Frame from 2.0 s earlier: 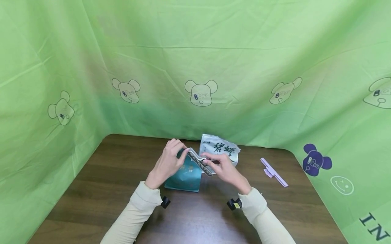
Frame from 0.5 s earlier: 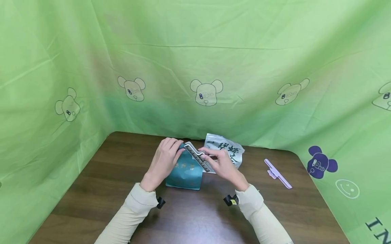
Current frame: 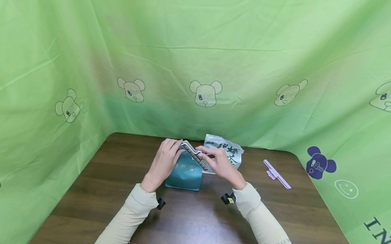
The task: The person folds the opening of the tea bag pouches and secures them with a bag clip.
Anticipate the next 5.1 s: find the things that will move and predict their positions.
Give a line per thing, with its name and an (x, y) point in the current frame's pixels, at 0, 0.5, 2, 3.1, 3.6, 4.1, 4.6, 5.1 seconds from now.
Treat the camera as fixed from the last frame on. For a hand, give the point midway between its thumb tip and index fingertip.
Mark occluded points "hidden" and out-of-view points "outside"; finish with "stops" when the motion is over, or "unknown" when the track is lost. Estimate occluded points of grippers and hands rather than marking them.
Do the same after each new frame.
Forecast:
teal tea pouch: (185, 170) (185, 170) (185, 170) (180, 153) (180, 154) (181, 153) (181, 154) (179, 151)
silver metal bag clip: (196, 155) (195, 154) (194, 152) (187, 137) (187, 137) (187, 136) (191, 141) (188, 138)
left hand: (194, 146) (194, 145) (197, 147) (192, 132) (193, 132) (193, 132) (203, 134) (223, 136)
right hand: (207, 152) (207, 151) (201, 153) (195, 137) (196, 137) (196, 137) (202, 135) (226, 136)

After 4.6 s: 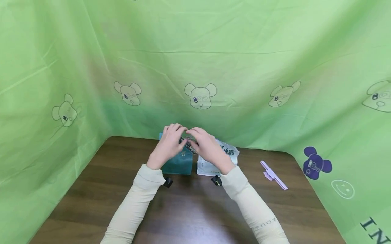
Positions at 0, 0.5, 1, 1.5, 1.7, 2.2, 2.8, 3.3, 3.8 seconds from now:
white tea pouch with green characters: (218, 157) (216, 158) (217, 158) (217, 158) (216, 158) (217, 160) (218, 166) (210, 170) (201, 175)
left hand: (198, 135) (218, 137) (225, 142) (223, 143) (223, 143) (223, 144) (224, 148) (216, 152) (207, 156)
right hand: (197, 137) (221, 138) (235, 144) (235, 145) (235, 145) (235, 146) (237, 151) (229, 155) (219, 159)

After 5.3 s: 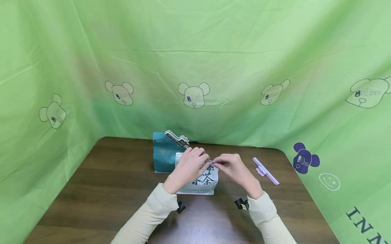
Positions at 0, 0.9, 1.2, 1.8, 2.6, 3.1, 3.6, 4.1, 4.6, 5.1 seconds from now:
left hand: (219, 161) (220, 160) (220, 161) (217, 160) (208, 159) (208, 160) (214, 164) (212, 162) stops
right hand: (223, 165) (224, 164) (224, 163) (224, 163) (224, 167) (224, 167) (224, 166) (223, 167) (221, 171) (217, 173)

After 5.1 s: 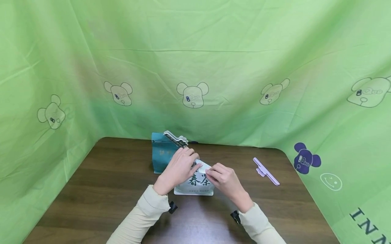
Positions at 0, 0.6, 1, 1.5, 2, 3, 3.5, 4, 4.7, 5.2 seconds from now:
right hand: (216, 173) (214, 166) (211, 165) (211, 165) (209, 165) (210, 166) (211, 165) (212, 164) (215, 167) (215, 166)

